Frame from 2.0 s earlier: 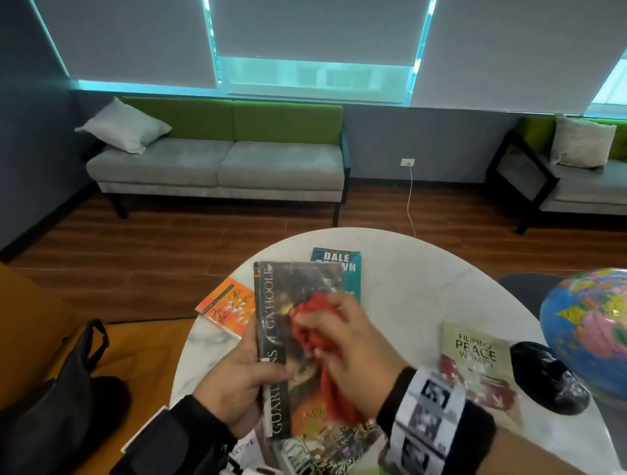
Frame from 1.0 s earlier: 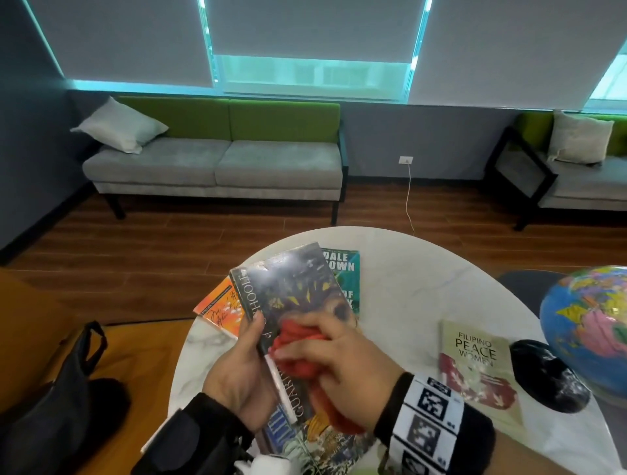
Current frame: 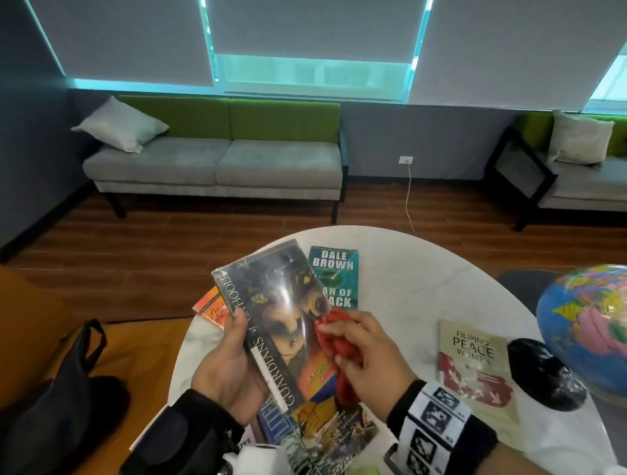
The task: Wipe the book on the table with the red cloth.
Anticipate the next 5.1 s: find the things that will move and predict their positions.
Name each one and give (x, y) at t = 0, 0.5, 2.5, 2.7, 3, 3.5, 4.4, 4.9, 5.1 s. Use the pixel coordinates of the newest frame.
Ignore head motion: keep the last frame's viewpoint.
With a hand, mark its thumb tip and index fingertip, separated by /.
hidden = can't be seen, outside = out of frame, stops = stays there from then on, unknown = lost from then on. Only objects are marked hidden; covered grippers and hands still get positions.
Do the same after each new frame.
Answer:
red cloth: (340, 348) (380, 382) hidden (346, 325) (350, 328) (356, 343) (379, 425) outside outside
Guardians of Ga'Hoole owl book: (284, 323) (284, 327) hidden (329, 276) stops
No. 1 Ladies' Detective Agency book: (247, 438) (247, 438) (247, 438) (247, 438) (247, 438) (247, 438) (247, 438) (247, 438) outside
left hand: (240, 307)/(281, 302) (234, 306)/(274, 304) (245, 355)/(247, 356) (239, 356)/(246, 357) (238, 357)/(245, 358) (241, 357)/(240, 356) (233, 405)/(238, 397) outside outside
right hand: (337, 358)/(313, 335) (370, 359)/(356, 348) unknown

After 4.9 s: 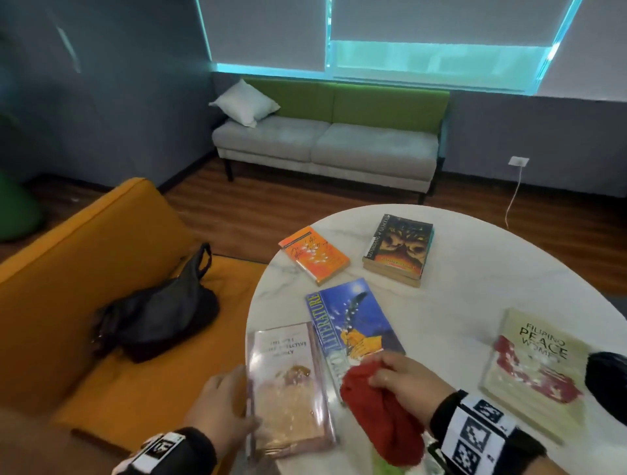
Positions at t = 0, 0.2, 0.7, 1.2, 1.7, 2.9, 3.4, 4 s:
red cloth: (380, 413) (340, 433) (304, 422) (303, 390) (305, 396) (297, 389) (303, 404) (303, 407)
No. 1 Ladies' Detective Agency book: (288, 389) (290, 383) (299, 387) (308, 386) (311, 388) (310, 391) (309, 390) (303, 386)
left hand: (265, 415)/(243, 358) (274, 458)/(245, 376) (273, 446)/(256, 369) (268, 448)/(259, 371) (261, 447)/(259, 375) (264, 445)/(261, 372) (261, 445)/(259, 373) (260, 450)/(258, 372)
right hand: (362, 384)/(358, 373) (328, 415)/(319, 388) (303, 423)/(290, 398) (313, 394)/(289, 368) (312, 399)/(289, 378) (305, 383)/(287, 369) (309, 397)/(287, 388) (305, 407)/(289, 386)

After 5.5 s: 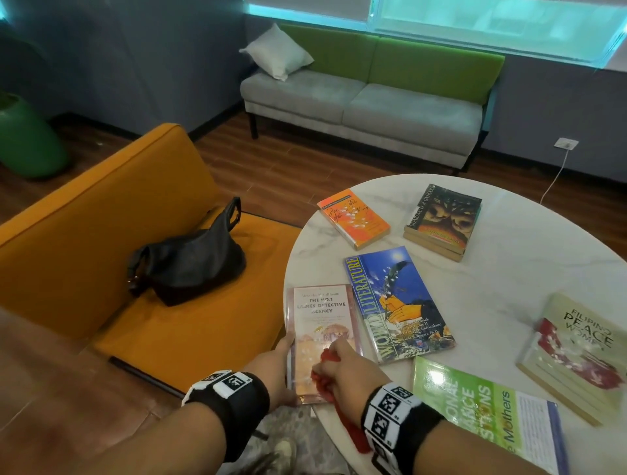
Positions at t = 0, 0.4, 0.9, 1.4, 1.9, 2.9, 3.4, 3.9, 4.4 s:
red cloth: (330, 386) (328, 383) (318, 403) (306, 389) (307, 375) (343, 372) (341, 343) (327, 358) (326, 366)
right hand: (321, 393)/(312, 373) (316, 380)/(313, 364) (308, 404)/(299, 389) (293, 388)/(289, 367) (297, 370)/(291, 356) (335, 375)/(326, 363) (332, 349)/(329, 344) (328, 367)/(318, 359) (323, 375)/(320, 367)

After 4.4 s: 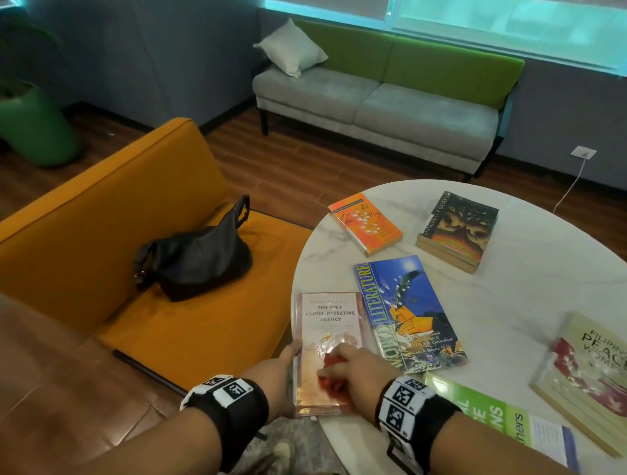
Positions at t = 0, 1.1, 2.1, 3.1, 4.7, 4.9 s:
red cloth: (333, 377) (320, 392) (345, 347) (338, 363) (314, 326) (305, 347)
left hand: (300, 410)/(301, 331) (300, 411)/(299, 331) (298, 412)/(300, 332) (307, 391)/(299, 327) (304, 383)/(295, 312) (303, 380)/(293, 317)
right hand: (330, 386)/(327, 378) (331, 397)/(303, 381) (346, 348)/(333, 333) (342, 372)/(322, 357) (314, 334)/(301, 320) (306, 346)/(285, 334)

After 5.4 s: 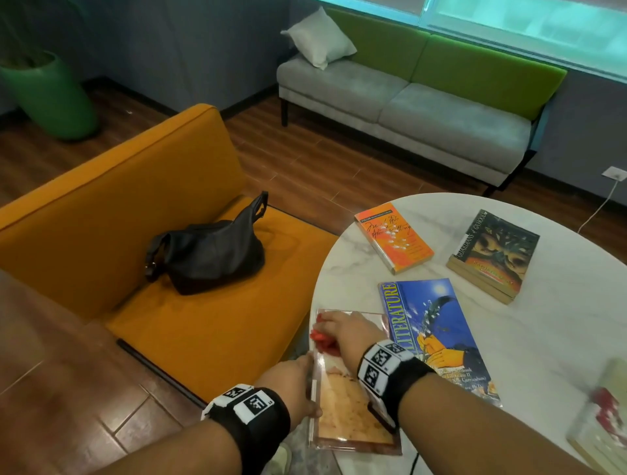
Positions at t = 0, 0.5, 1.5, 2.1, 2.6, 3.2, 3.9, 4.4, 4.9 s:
red cloth: (324, 339) (342, 321) (381, 367) (377, 404) (368, 415) (348, 442) (413, 459) (395, 438) (379, 419)
No. 1 Ladies' Detective Agency book: (353, 380) (353, 378) (353, 379) (350, 378) (356, 379) (353, 380) (355, 382) (336, 387) (337, 388)
left hand: (321, 410)/(317, 356) (321, 410)/(321, 357) (321, 411)/(316, 348) (319, 409)/(309, 400) (335, 438)/(322, 420) (331, 435)/(319, 411) (329, 428)/(316, 409) (302, 419)/(296, 394) (299, 426)/(294, 397)
right hand: (328, 329)/(323, 314) (343, 322)/(333, 301) (382, 341)/(381, 324) (373, 401)/(361, 379) (364, 420)/(350, 397) (342, 444)/(326, 427) (401, 437)/(383, 423) unknown

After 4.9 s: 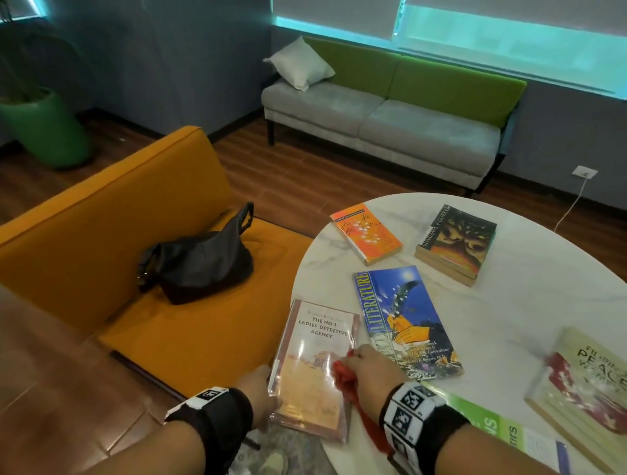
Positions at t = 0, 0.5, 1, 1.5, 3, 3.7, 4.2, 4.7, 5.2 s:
red cloth: (351, 389) (355, 396) (393, 408) (431, 433) (471, 288) (474, 303) (460, 383) (428, 351) (415, 358)
No. 1 Ladies' Detective Agency book: (315, 367) (314, 368) (317, 343) (383, 304) (462, 230) stops
left hand: (280, 402)/(276, 379) (280, 403)/(277, 378) (281, 362)/(281, 351) (347, 329)/(342, 314) (338, 293)/(343, 289) (340, 303)/(344, 300) (367, 339)/(367, 329) (371, 345)/(379, 315) (370, 342)/(377, 324)
right hand: (344, 354)/(341, 352) (345, 372)/(343, 370) (379, 367)/(363, 363) (406, 370)/(395, 359) (472, 261)/(476, 271) (480, 269)/(483, 279) (445, 354)/(443, 355) (431, 351)/(417, 331) (414, 350)/(401, 339)

